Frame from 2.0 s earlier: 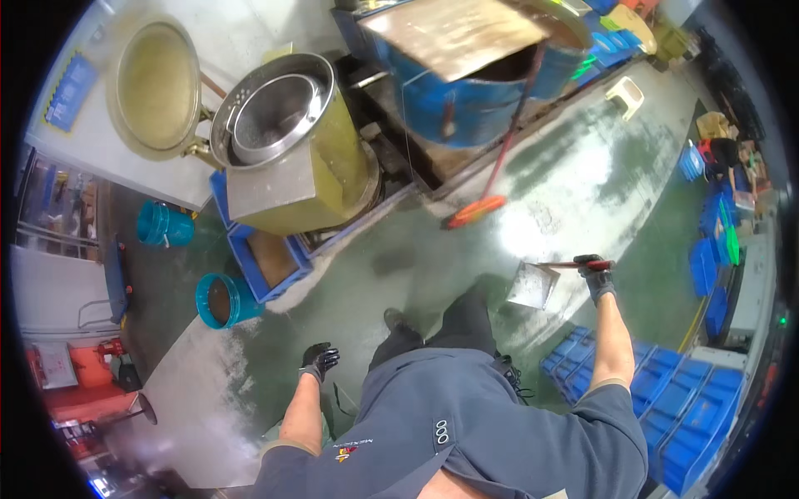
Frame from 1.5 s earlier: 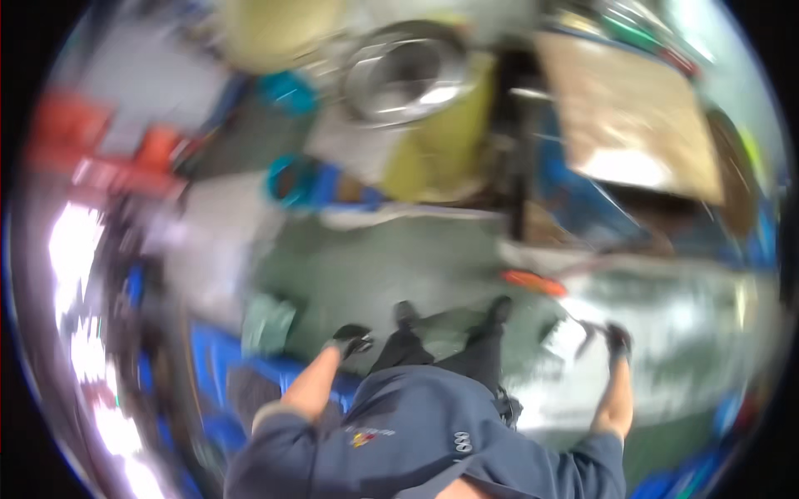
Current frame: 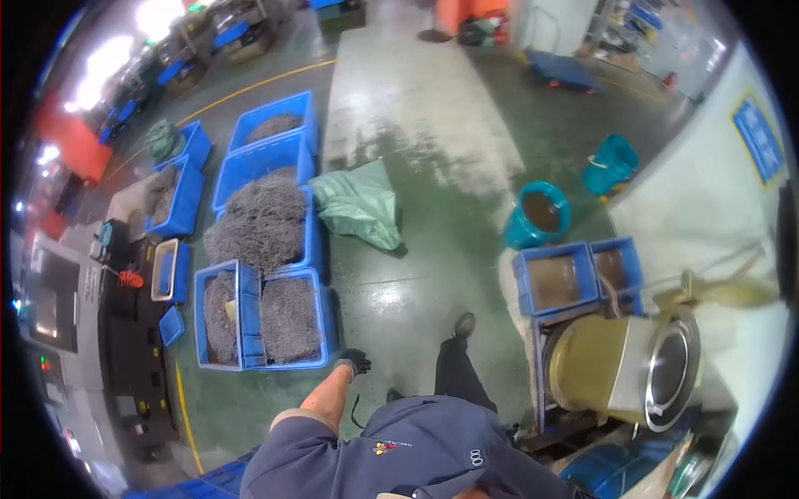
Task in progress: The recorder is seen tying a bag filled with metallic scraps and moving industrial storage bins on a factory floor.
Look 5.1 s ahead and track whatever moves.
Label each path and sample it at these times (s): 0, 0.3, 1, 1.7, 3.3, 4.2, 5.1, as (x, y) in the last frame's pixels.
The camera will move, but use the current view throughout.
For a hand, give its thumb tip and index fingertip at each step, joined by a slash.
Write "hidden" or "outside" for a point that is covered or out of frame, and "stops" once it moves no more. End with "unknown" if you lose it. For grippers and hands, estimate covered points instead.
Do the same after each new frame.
left hand: (365, 353)/(373, 357) (374, 304)/(378, 305) (333, 252)/(339, 255) (342, 201)/(342, 204) (301, 94)/(304, 95) (279, 81)/(282, 79) (200, 96)/(202, 96)
right hand: (518, 428)/(522, 427) (527, 359)/(529, 355) (498, 214)/(498, 229) (474, 133)/(480, 142) (411, 58)/(411, 60) (289, 37)/(292, 38) (252, 47)/(253, 50)

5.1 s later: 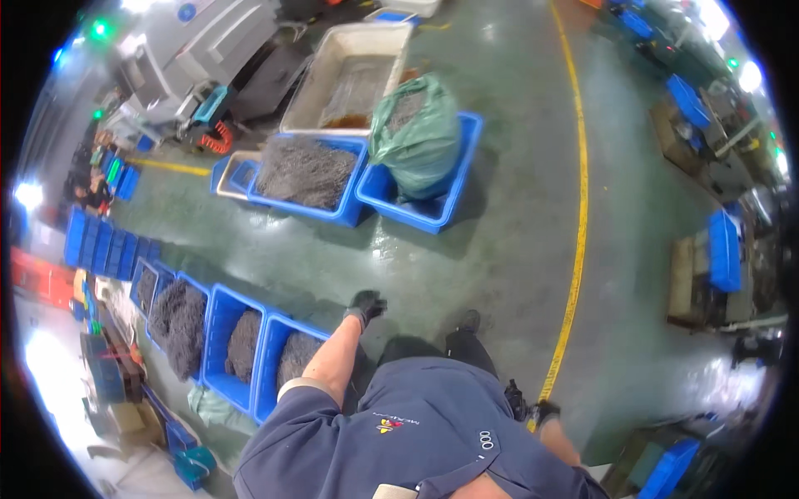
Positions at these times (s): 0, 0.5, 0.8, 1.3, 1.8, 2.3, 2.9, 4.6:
green woven sack of metal shavings: (416, 137) (416, 137) (420, 127) (418, 139) (422, 132) (420, 135) (438, 130) (415, 131)
left hand: (380, 292)/(383, 294) (377, 218)/(383, 221) (377, 175)/(384, 183) (366, 173)/(366, 178) (374, 170)/(373, 174) (362, 146)/(359, 146) (395, 151)/(390, 154) (414, 105)/(415, 105)
right hand: (549, 394)/(540, 394) (514, 173)/(509, 186) (475, 139)/(476, 140) (450, 95)/(452, 100) (480, 81)/(475, 84) (451, 88)/(449, 92) (457, 83)/(460, 89) unknown

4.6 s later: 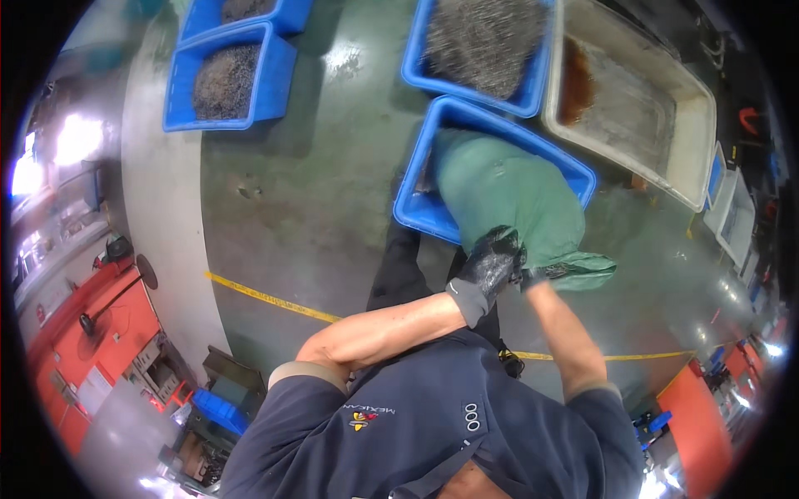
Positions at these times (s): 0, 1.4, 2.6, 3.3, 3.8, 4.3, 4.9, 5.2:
green woven sack of metal shavings: (514, 206) (503, 198) (533, 221) (541, 228) (528, 208) (527, 205) (537, 210) (527, 208)
left hand: (521, 251)/(522, 254) (500, 314)/(516, 312) (421, 168)/(428, 171) (410, 178)/(409, 165) (512, 247)/(516, 236) (503, 228)/(506, 211) (522, 258)/(521, 241) (515, 250)/(511, 234)

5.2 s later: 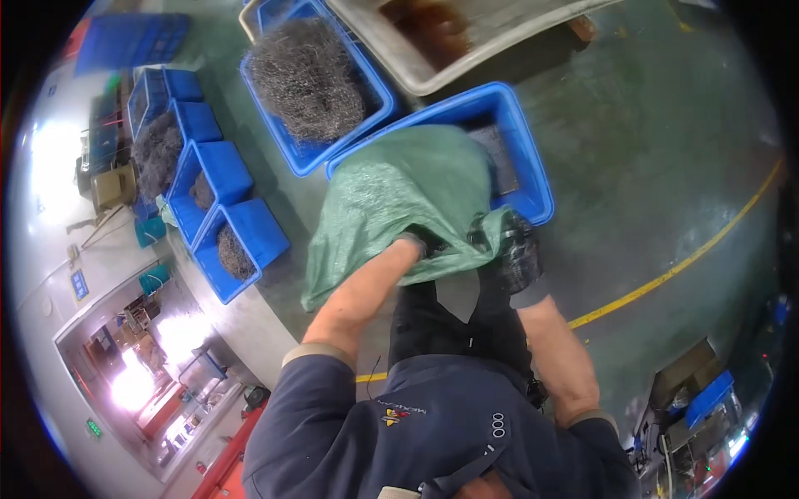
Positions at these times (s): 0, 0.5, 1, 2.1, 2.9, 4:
green woven sack of metal shavings: (402, 206) (404, 217) (414, 208) (403, 202) (390, 192) (401, 188)
left hand: (450, 239)/(446, 224) (486, 256)/(474, 207) (478, 237)/(480, 226) (437, 217)/(436, 212) (382, 253)/(378, 233) (402, 178)/(408, 161)
right hand: (489, 228)/(480, 227) (537, 200)/(530, 194) (559, 224)/(553, 211) (474, 166)/(471, 140) (448, 200)/(446, 172) (416, 190)/(411, 178)

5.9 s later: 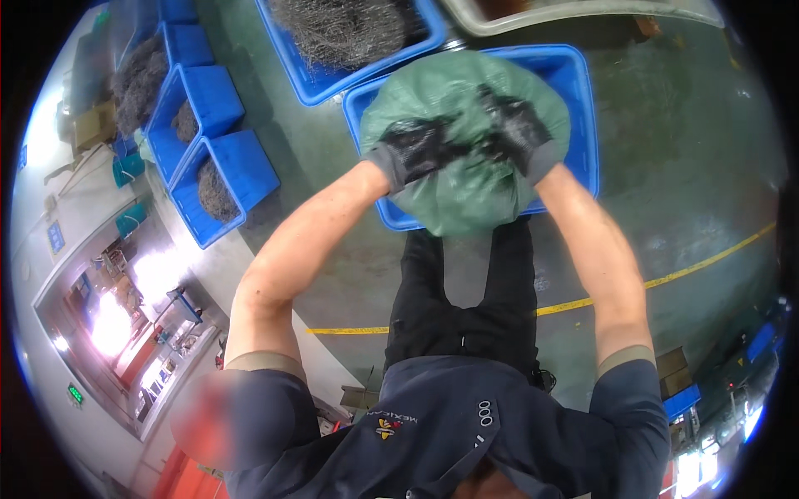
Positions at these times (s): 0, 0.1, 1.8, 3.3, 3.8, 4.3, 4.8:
green woven sack of metal shavings: (463, 142) (456, 141) (491, 123) (480, 137) (487, 136) (487, 133) (494, 136)
left hand: (455, 152)/(455, 137) (438, 151)/(441, 137) (437, 93)/(444, 90) (487, 140)/(481, 130) (463, 120)/(478, 101) (477, 170)/(493, 153) (506, 156)/(496, 110)
right hand: (482, 112)/(475, 98) (516, 83)/(500, 75) (522, 141)/(498, 123) (492, 155)/(481, 139) (513, 147)/(498, 123) (522, 119)/(502, 111) (525, 131)/(506, 113)

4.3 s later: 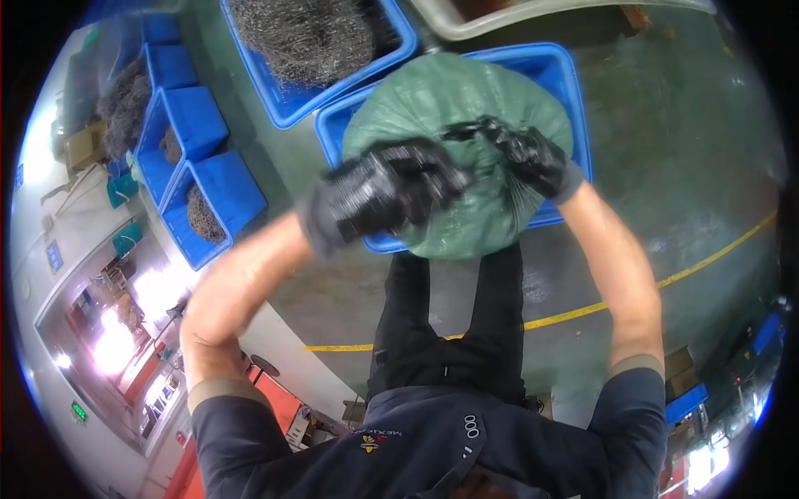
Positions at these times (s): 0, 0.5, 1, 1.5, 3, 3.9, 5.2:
green woven sack of metal shavings: (457, 152) (461, 156) (469, 161) (465, 154) (471, 163) (482, 164) (490, 164)
left hand: (437, 202)/(456, 180) (477, 179)/(462, 126) (440, 192)/(454, 158) (463, 167)/(476, 154) (451, 157)/(465, 132) (499, 155)/(518, 123) (476, 191)/(506, 187)
right hand: (496, 132)/(473, 125) (498, 147)/(476, 128) (501, 165)/(474, 140) (483, 177)/(460, 156) (491, 199)/(472, 173) (518, 202)/(511, 185) (544, 235)/(532, 225)

